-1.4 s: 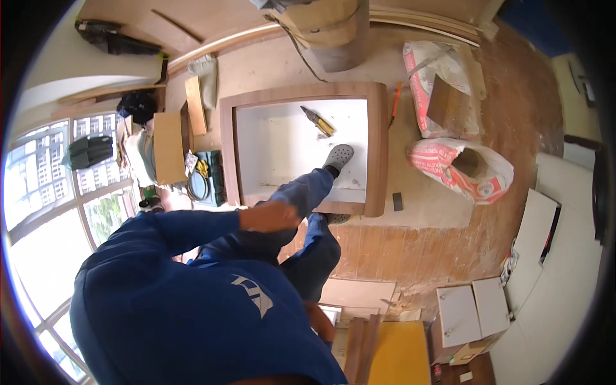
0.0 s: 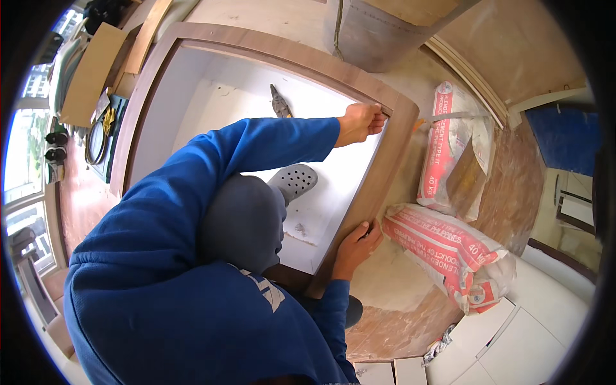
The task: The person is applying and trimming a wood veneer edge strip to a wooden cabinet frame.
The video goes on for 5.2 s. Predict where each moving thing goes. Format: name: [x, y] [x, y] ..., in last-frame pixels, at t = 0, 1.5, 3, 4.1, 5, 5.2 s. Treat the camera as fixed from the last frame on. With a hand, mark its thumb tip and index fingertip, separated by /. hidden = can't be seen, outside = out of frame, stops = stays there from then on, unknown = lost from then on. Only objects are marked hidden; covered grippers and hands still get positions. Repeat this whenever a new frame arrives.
yellow-handled tin snips: [281, 105] [329, 160] [383, 167] [379, 150] stops
left hand: [379, 104]/[380, 111] [348, 141]/[341, 137] [387, 103]/[390, 108] [390, 105]/[392, 108] stops
right hand: [367, 221]/[375, 219] [314, 172]/[314, 175] [363, 177]/[369, 170] [368, 163]/[372, 165] stops

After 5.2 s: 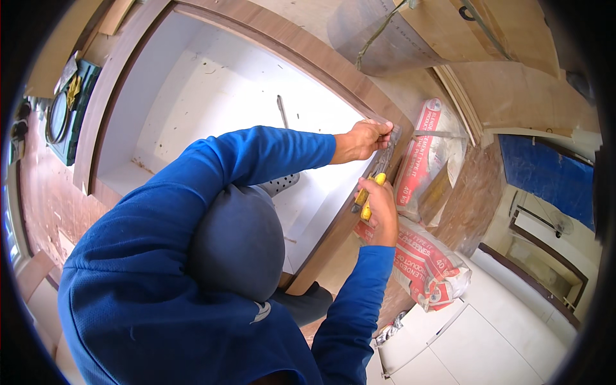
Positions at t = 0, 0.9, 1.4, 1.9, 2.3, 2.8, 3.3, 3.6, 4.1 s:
yellow-handled tin snips: [379, 169] [376, 171] [375, 172] [390, 196] [390, 193] [388, 192] [387, 190] [386, 188] [380, 181]
left hand: [391, 121]/[389, 125] [392, 121]/[387, 126] [389, 121]/[388, 126] [384, 117]/[381, 129] [382, 120]/[377, 133] [379, 130]/[369, 136] [381, 124]/[380, 129] [383, 122]/[382, 129] [386, 119]/[387, 124]
right hand: [361, 176]/[362, 176] [361, 179]/[361, 177] [359, 178]/[363, 174] [369, 190]/[379, 190] [370, 188]/[377, 189] [368, 186]/[376, 187] [365, 184]/[376, 186] [364, 184]/[376, 185] [363, 181]/[372, 176]

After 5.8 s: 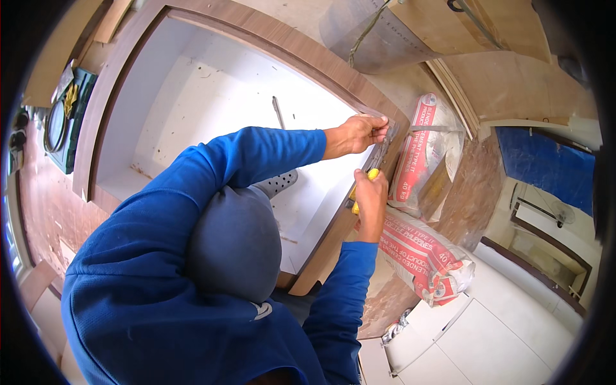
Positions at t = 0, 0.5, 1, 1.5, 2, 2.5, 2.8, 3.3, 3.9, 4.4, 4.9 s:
yellow-handled tin snips: [374, 166] [375, 165] [375, 165] [375, 165] [374, 166] [378, 170] [393, 189] [380, 188] [378, 187] stops
right hand: [359, 167]/[365, 172] [360, 168]/[366, 170] [360, 167]/[365, 171] [359, 169]/[365, 171] [361, 171]/[365, 169] [363, 171]/[370, 169] [374, 188]/[384, 188] [360, 186]/[370, 187] stops

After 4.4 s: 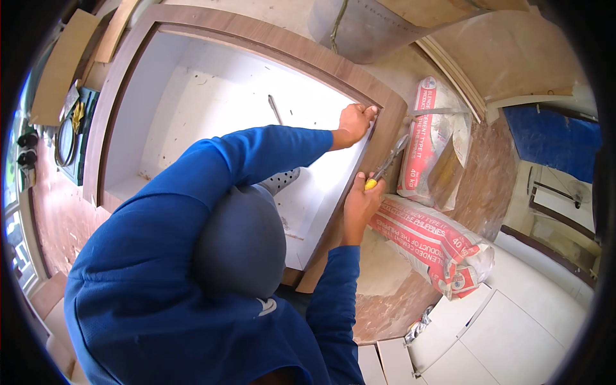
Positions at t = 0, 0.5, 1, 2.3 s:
left hand: [374, 106]/[369, 119] [364, 114]/[374, 110] [366, 116]/[370, 113] [351, 135]/[369, 117]

